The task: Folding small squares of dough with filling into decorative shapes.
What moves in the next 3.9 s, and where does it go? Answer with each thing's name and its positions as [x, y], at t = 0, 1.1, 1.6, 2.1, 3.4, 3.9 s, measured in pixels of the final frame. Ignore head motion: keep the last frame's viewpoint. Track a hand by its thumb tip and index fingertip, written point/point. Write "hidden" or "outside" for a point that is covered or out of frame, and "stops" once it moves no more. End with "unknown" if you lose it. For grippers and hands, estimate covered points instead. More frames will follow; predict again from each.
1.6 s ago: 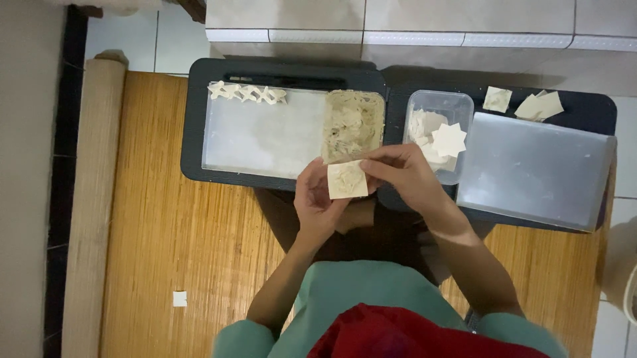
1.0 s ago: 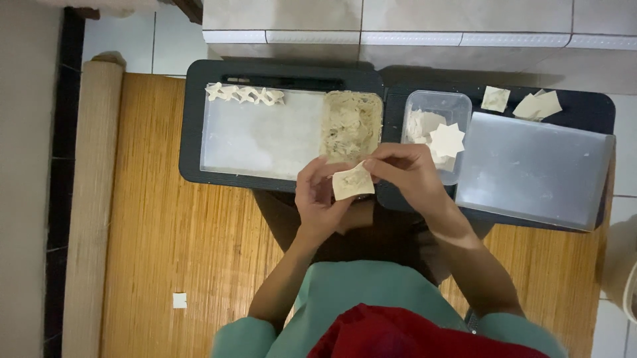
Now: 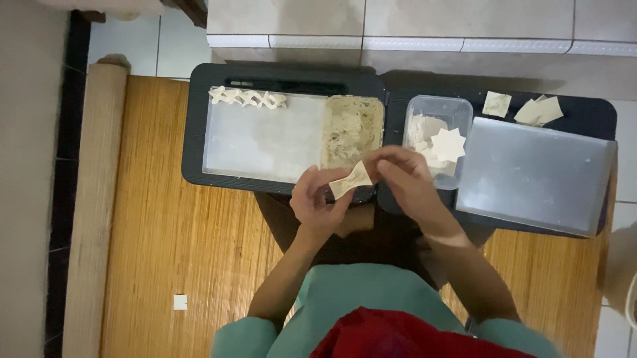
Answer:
filled dough wrapper: [351, 181] [370, 193] [381, 173] [380, 182] stops
left hand: [359, 186]/[313, 163] [375, 195]/[363, 183] [371, 192]/[372, 168] [374, 197]/[351, 171] [373, 190]/[328, 184] [368, 195]/[330, 184]
right hand: [377, 161]/[367, 159] [374, 196]/[373, 185] [384, 169]/[380, 164] [376, 180]/[374, 170] [372, 196]/[386, 176] [381, 182]/[378, 177]

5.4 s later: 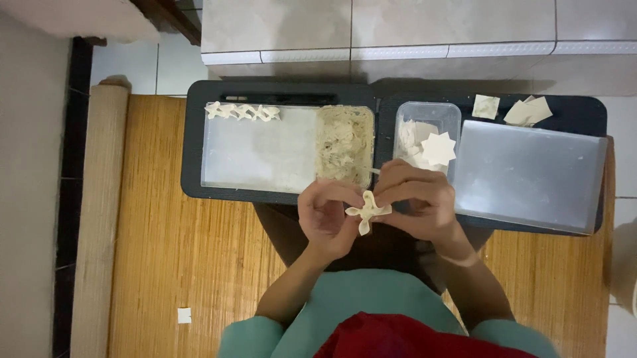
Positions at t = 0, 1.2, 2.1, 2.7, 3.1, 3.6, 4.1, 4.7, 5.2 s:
filled dough wrapper: [368, 211] [363, 202] [353, 193] [366, 185] [350, 178] [343, 179] [335, 177] stops
metal fork: [375, 171] [375, 171] [375, 171] [375, 171] [375, 171] [376, 172] [374, 171] [423, 175] [407, 184]
left hand: [364, 208]/[320, 181] [367, 202]/[328, 168] [359, 194]/[319, 172] [356, 202]/[324, 170] [353, 188]/[347, 176] [340, 183]/[338, 177] [326, 181]/[329, 174] [330, 182]/[331, 178] [332, 185]/[334, 178]
right hand: [366, 216]/[373, 207] [367, 187]/[369, 188] [358, 201]/[364, 173] [371, 184]/[372, 170] [363, 174]/[358, 168] [395, 174]/[399, 166] [390, 175]/[388, 171] [450, 176]/[455, 184] [437, 187]/[448, 186]

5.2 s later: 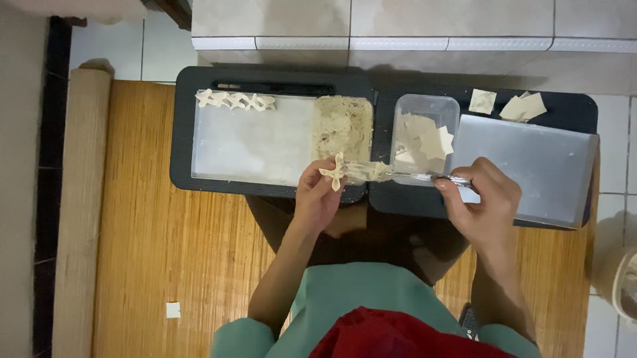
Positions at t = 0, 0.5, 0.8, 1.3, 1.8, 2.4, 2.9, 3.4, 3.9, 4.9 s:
filled dough wrapper: [336, 173] [336, 174] [335, 173] [337, 168] [335, 163] [333, 166] [334, 169] [328, 171] [326, 173] [314, 170]
metal fork: [410, 176] [417, 180] [414, 181] [409, 179] [400, 191] [400, 196] [400, 193] [399, 199] [416, 203] [377, 159]
left hand: [331, 176]/[334, 169] [330, 177]/[334, 172] [329, 175]/[332, 171] [336, 176]/[333, 168] [333, 173]/[328, 166] [332, 176]/[326, 171] [335, 179]/[326, 174] [331, 180]/[315, 163] [330, 182]/[314, 164] [325, 175]/[309, 164]
right hand: [439, 179]/[449, 179] [457, 184]/[471, 183] [445, 184]/[463, 185] [439, 186]/[450, 188] [429, 202]/[444, 207] [435, 205]/[449, 213] [434, 202]/[448, 208] [436, 207]/[453, 213] [458, 213]/[471, 210] [387, 163]/[391, 164]

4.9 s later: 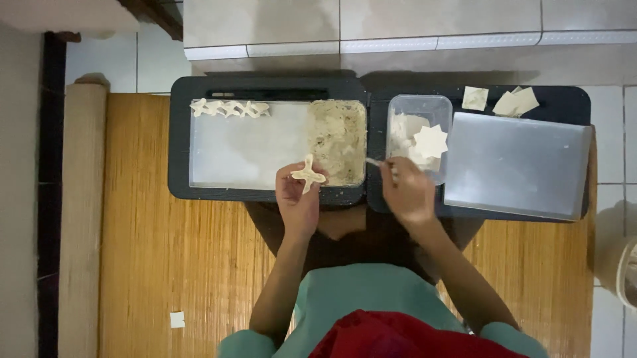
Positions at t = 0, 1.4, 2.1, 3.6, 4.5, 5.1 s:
filled dough wrapper: [309, 175] [359, 194] [367, 205] [362, 200] stops
metal fork: [371, 161] [367, 175] stops
left hand: [320, 179]/[303, 170] [360, 200]/[353, 187] [364, 206]/[361, 200] [355, 202]/[328, 190] [363, 204]/[326, 170] [361, 204]/[320, 161]
right hand: [382, 164]/[386, 165] [363, 194]/[366, 185] [373, 198]/[367, 193] [359, 195]/[364, 187] [373, 189]/[377, 175] [368, 187]/[371, 179]

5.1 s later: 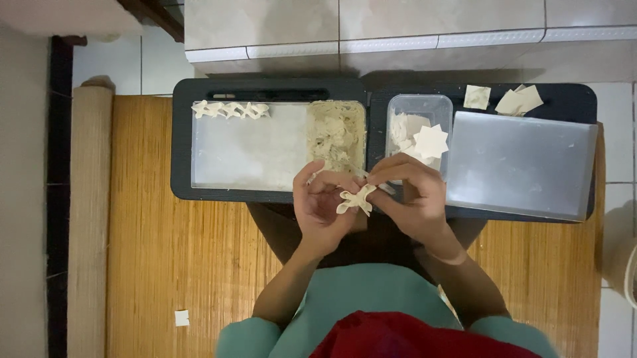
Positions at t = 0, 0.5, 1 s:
filled dough wrapper: [356, 200] [335, 175] [322, 183]
left hand: [358, 204]/[317, 161] [336, 179]/[299, 153] [317, 187]/[297, 169]
right hand: [366, 187]/[368, 179] [346, 194]/[347, 173] [329, 182]/[324, 172]

